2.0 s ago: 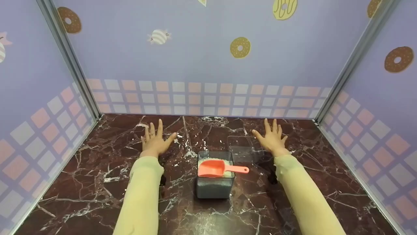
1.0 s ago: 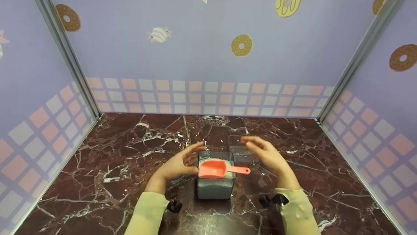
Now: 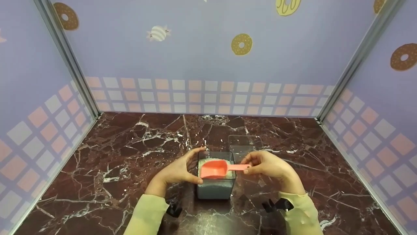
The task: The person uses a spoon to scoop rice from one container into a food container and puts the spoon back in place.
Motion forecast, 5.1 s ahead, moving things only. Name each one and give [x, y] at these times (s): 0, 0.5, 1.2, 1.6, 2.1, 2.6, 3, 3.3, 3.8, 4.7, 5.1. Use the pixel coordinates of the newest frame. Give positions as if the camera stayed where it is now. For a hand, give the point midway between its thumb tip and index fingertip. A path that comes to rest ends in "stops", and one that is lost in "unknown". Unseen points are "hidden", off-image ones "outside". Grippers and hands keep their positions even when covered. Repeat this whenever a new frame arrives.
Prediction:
orange plastic scoop: [222, 168] [222, 165] [234, 158] [232, 162] [226, 164] [222, 165] [219, 165] [218, 165] [221, 162] [241, 144] [251, 141]
right hand: [241, 167] [240, 157] [250, 149] [245, 153] [239, 154] [235, 156] [231, 157] [230, 156] [234, 154] [254, 143] [265, 140]

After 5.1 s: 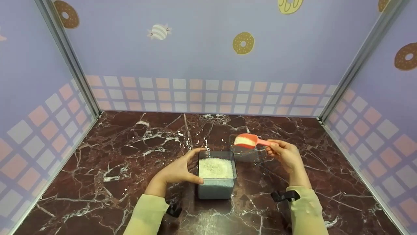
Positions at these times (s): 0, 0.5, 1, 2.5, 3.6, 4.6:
orange plastic scoop: [252, 141] [258, 144] [269, 144] [236, 156] [224, 164] [224, 162]
right hand: [266, 140] [271, 141] [278, 140] [247, 147] [237, 158] [237, 155]

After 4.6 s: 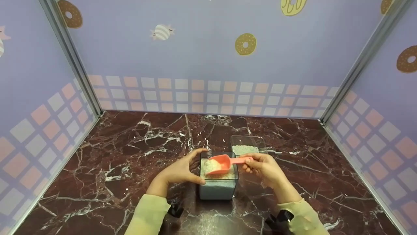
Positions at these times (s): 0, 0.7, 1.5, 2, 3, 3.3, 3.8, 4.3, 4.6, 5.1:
orange plastic scoop: [226, 163] [231, 158] [256, 143] [259, 146] [270, 145] [268, 146] [267, 148] [266, 146] [260, 139] [247, 148]
right hand: [239, 156] [244, 155] [269, 143] [272, 144] [281, 142] [277, 142] [272, 144] [272, 142] [274, 139] [265, 144]

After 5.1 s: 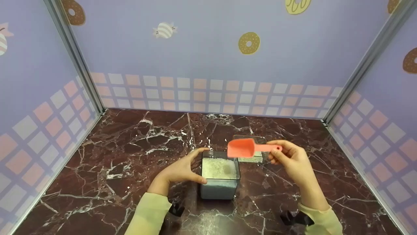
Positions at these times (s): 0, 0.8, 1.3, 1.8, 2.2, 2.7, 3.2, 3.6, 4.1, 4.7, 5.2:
orange plastic scoop: [249, 148] [236, 162] [232, 166] [231, 168] [227, 168] [231, 164] [233, 162] [234, 159] [252, 143] [257, 147] [258, 147]
right hand: [267, 145] [243, 151] [243, 156] [243, 159] [239, 161] [243, 158] [246, 156] [247, 155] [266, 144] stops

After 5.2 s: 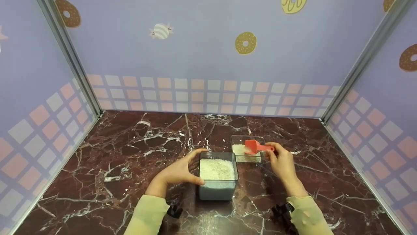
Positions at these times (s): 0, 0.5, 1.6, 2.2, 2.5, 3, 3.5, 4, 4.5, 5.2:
orange plastic scoop: [256, 147] [254, 146] [259, 137] [236, 155] [230, 158] [230, 160] [229, 162] [223, 163] [224, 162] [229, 159]
right hand: [264, 145] [261, 146] [272, 139] [248, 148] [239, 158] [238, 152] [242, 155] [235, 157] [238, 156] [241, 156]

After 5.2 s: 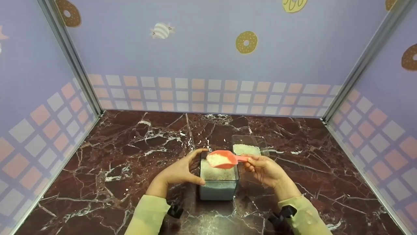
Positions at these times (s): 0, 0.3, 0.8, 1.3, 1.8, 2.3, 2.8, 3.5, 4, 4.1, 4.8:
orange plastic scoop: [229, 159] [233, 156] [257, 140] [266, 146] [270, 144] [271, 145] [269, 136] [250, 145] [235, 159] [236, 161] [232, 169]
right hand: [242, 156] [248, 153] [270, 141] [277, 142] [278, 140] [275, 142] [281, 136] [268, 142] [242, 150] [239, 151] [241, 159]

